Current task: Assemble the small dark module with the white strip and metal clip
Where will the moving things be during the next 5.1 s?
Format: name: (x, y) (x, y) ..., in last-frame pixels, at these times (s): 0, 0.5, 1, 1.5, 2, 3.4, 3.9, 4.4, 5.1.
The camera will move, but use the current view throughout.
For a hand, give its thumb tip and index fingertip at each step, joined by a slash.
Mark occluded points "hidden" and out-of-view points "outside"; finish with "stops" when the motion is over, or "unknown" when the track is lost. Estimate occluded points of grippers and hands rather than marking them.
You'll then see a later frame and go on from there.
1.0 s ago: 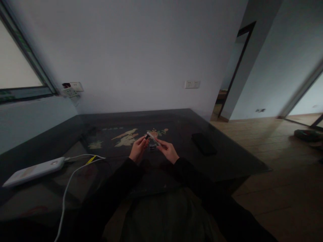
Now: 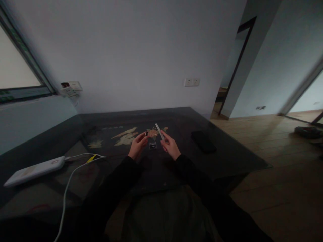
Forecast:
flat white strip: (159, 132) (161, 139) (161, 143) (162, 142) (160, 145) (162, 153) stops
small dark module (razor cartridge): (148, 136) (149, 136) (152, 140) (154, 141) (154, 141) (153, 141) (153, 143) stops
right hand: (161, 142)/(161, 132) (164, 145)/(161, 138) (164, 147)/(161, 142) (165, 146)/(163, 144) (160, 148)/(160, 146) (156, 141)/(156, 142) stops

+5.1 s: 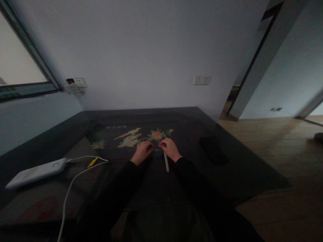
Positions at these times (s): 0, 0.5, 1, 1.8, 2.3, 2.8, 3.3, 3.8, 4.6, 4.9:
right hand: (159, 146)/(159, 147) (160, 152)/(159, 151) (160, 152)/(159, 150) (157, 157)/(159, 150) (157, 157)/(159, 150) (157, 157)/(159, 150) (157, 157)/(159, 150) (158, 148)/(159, 147) (160, 148)/(158, 153) (159, 150)/(157, 154)

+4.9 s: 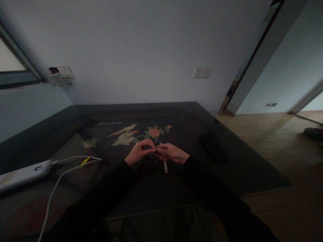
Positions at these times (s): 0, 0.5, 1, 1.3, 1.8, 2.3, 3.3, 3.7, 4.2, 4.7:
small dark module (razor cartridge): (156, 149) (157, 146) (156, 143) (156, 143) (157, 142) (160, 136) (159, 139) stops
razor handle with metal clip: hidden (140, 152) (141, 150) (141, 150) (142, 144) (149, 143) (150, 144) stops
left hand: (156, 150)/(154, 150) (143, 142)/(141, 142) (144, 148)/(140, 147) (144, 145)/(140, 145) (144, 146)/(142, 145) (152, 143)/(154, 144) (152, 146)/(154, 143) stops
right hand: (157, 150)/(155, 154) (157, 145)/(154, 148) (157, 142)/(154, 145) (156, 142)/(154, 145) (158, 141)/(156, 144) (162, 137)/(160, 137) (161, 143)/(157, 135) stops

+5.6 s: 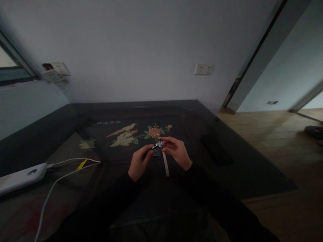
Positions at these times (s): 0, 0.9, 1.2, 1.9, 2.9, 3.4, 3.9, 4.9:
small dark module (razor cartridge): (161, 143) (162, 141) (162, 140) (162, 140) (159, 139) (165, 142) (180, 132) (177, 141)
razor handle with metal clip: (152, 149) (154, 149) (154, 147) (154, 149) (153, 145) (158, 154) (169, 144) (178, 155)
left hand: (153, 151)/(156, 148) (154, 152)/(157, 150) (153, 150)/(156, 148) (154, 153)/(155, 151) (154, 147)/(156, 148) (160, 152)/(163, 153) (161, 158)/(164, 154) (167, 169)/(172, 164)
right hand: (160, 150)/(159, 139) (161, 148)/(158, 139) (162, 149)/(159, 139) (161, 149)/(160, 141) (161, 148)/(160, 141) (159, 149)/(159, 150) (174, 135)/(173, 137) (176, 146)/(175, 139)

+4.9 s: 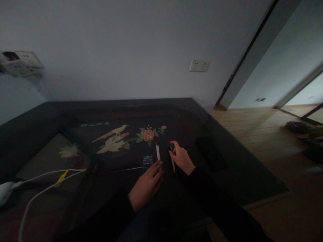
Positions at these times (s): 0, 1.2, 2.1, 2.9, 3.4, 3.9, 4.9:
left hand: (160, 179)/(167, 173) (144, 160)/(147, 154) (144, 161)/(147, 158) (146, 161)/(147, 159) (146, 160)/(147, 160) (146, 159)/(147, 159) (148, 162)/(149, 165)
right hand: (171, 152)/(170, 143) (169, 146)/(166, 144) (150, 160)/(149, 158) (150, 159)/(149, 158) (150, 160)/(149, 157) (150, 158)/(150, 158) (149, 164)/(145, 163)

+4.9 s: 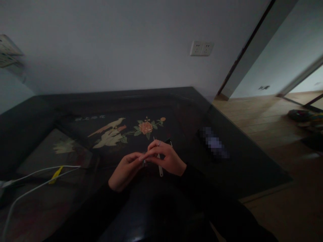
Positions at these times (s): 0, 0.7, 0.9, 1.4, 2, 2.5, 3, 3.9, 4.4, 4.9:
small clear plastic cover: (144, 159) (142, 165) (141, 164) (144, 152) (146, 155) (145, 155) (146, 151) (146, 154) stops
left hand: (145, 158)/(146, 160) (146, 163)/(148, 162) (147, 164)/(148, 160) (139, 152)/(141, 151) (143, 158)/(144, 156) (142, 156)/(143, 156) (141, 152)/(143, 150) (144, 156)/(146, 152) stops
right hand: (146, 160)/(142, 159) (144, 165)/(142, 165) (144, 164)/(143, 164) (148, 154)/(148, 153) (148, 155)/(148, 156) (147, 155)/(147, 154) (149, 151)/(149, 151) (148, 156)/(149, 156) (149, 155)/(149, 150) (148, 155)/(149, 151)

